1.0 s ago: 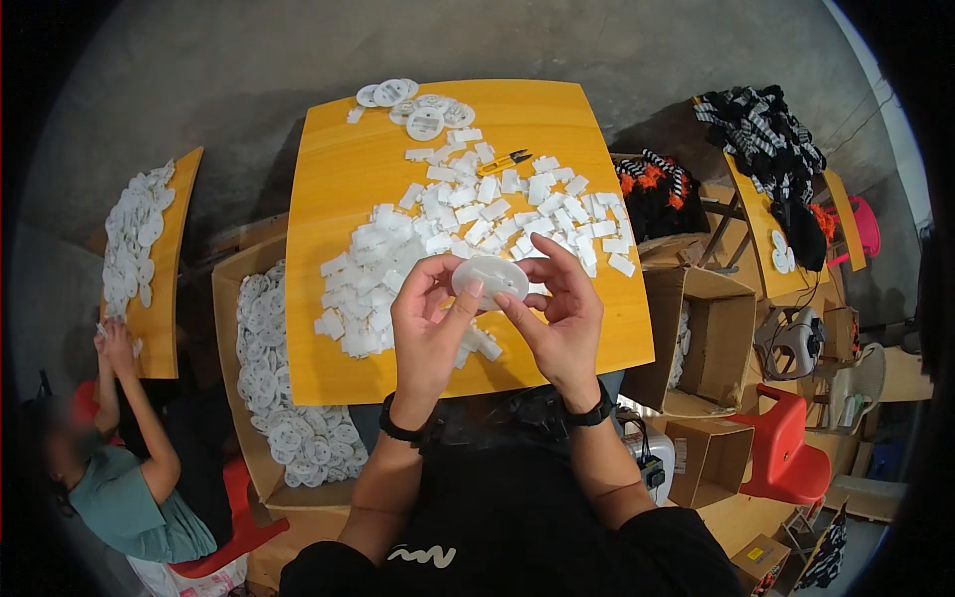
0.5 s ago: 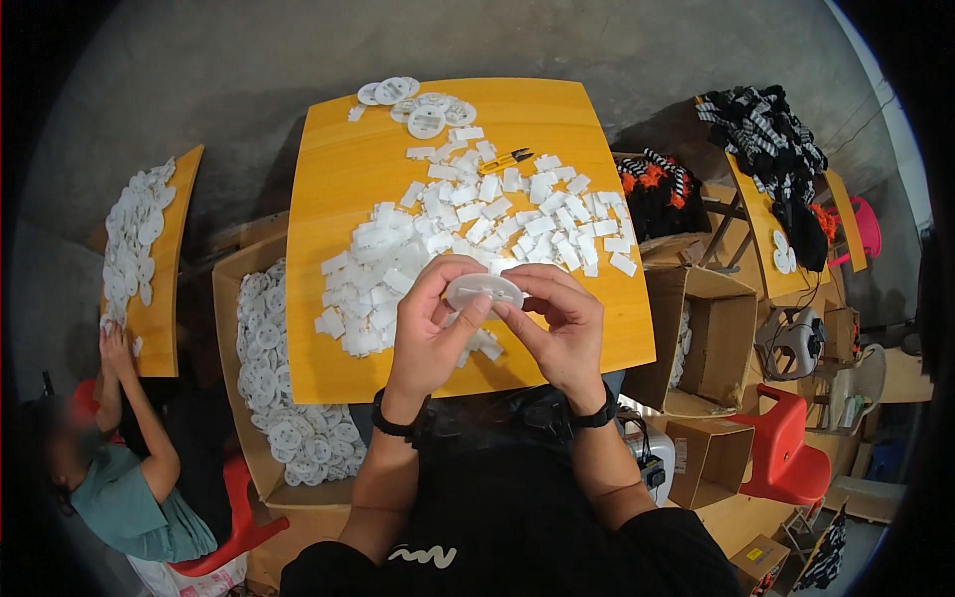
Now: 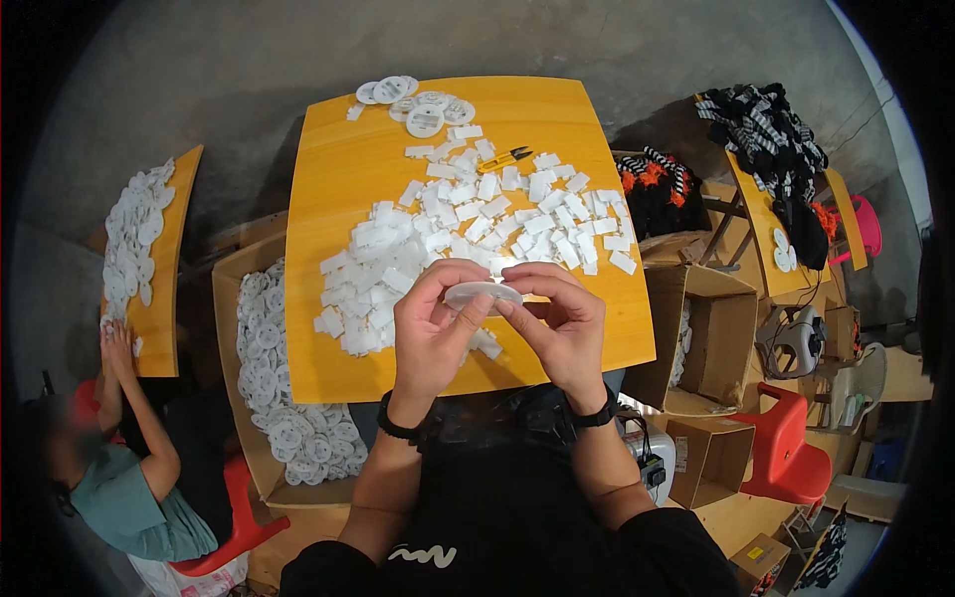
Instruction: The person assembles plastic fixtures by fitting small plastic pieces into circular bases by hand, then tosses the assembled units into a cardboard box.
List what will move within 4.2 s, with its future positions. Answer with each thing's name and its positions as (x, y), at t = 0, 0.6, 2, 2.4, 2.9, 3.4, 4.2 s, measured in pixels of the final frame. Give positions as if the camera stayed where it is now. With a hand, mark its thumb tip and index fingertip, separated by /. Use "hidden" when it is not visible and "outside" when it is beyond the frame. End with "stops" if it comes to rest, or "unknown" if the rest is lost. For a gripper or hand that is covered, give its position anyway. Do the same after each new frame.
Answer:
white round plastic base: (483, 296) (492, 292) (678, 288) hidden hidden hidden hidden
white round plastic base: (389, 90) (389, 90) (389, 90) (389, 90) (389, 90) (392, 112) (396, 139)
left hand: (487, 297)/(486, 283) (485, 299)/(477, 285) (348, 258)/(362, 275) (380, 223)/(387, 218) (316, 81)/(318, 89) (416, 93)/(393, 93) (380, 103)/(363, 102)
right hand: (504, 305)/(505, 286) (514, 311)/(512, 296) (697, 282)/(697, 276) (702, 305)/(706, 300) (550, 283)/(554, 270) (573, 298)/(576, 290) (554, 307)/(558, 296)

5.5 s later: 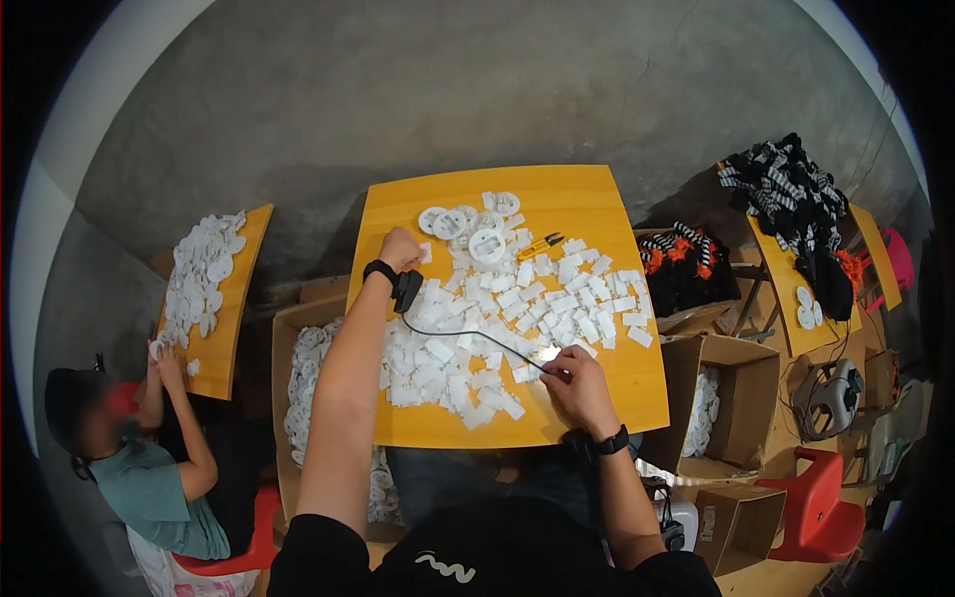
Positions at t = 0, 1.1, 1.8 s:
small white plastic piece: (425, 252) (435, 276) hidden
left hand: (424, 254)/(415, 253) (436, 267)/(421, 275) (435, 223)/(433, 233)
right hand: (545, 381)/(548, 372) (525, 440)/(523, 428) (507, 421)/(506, 421)

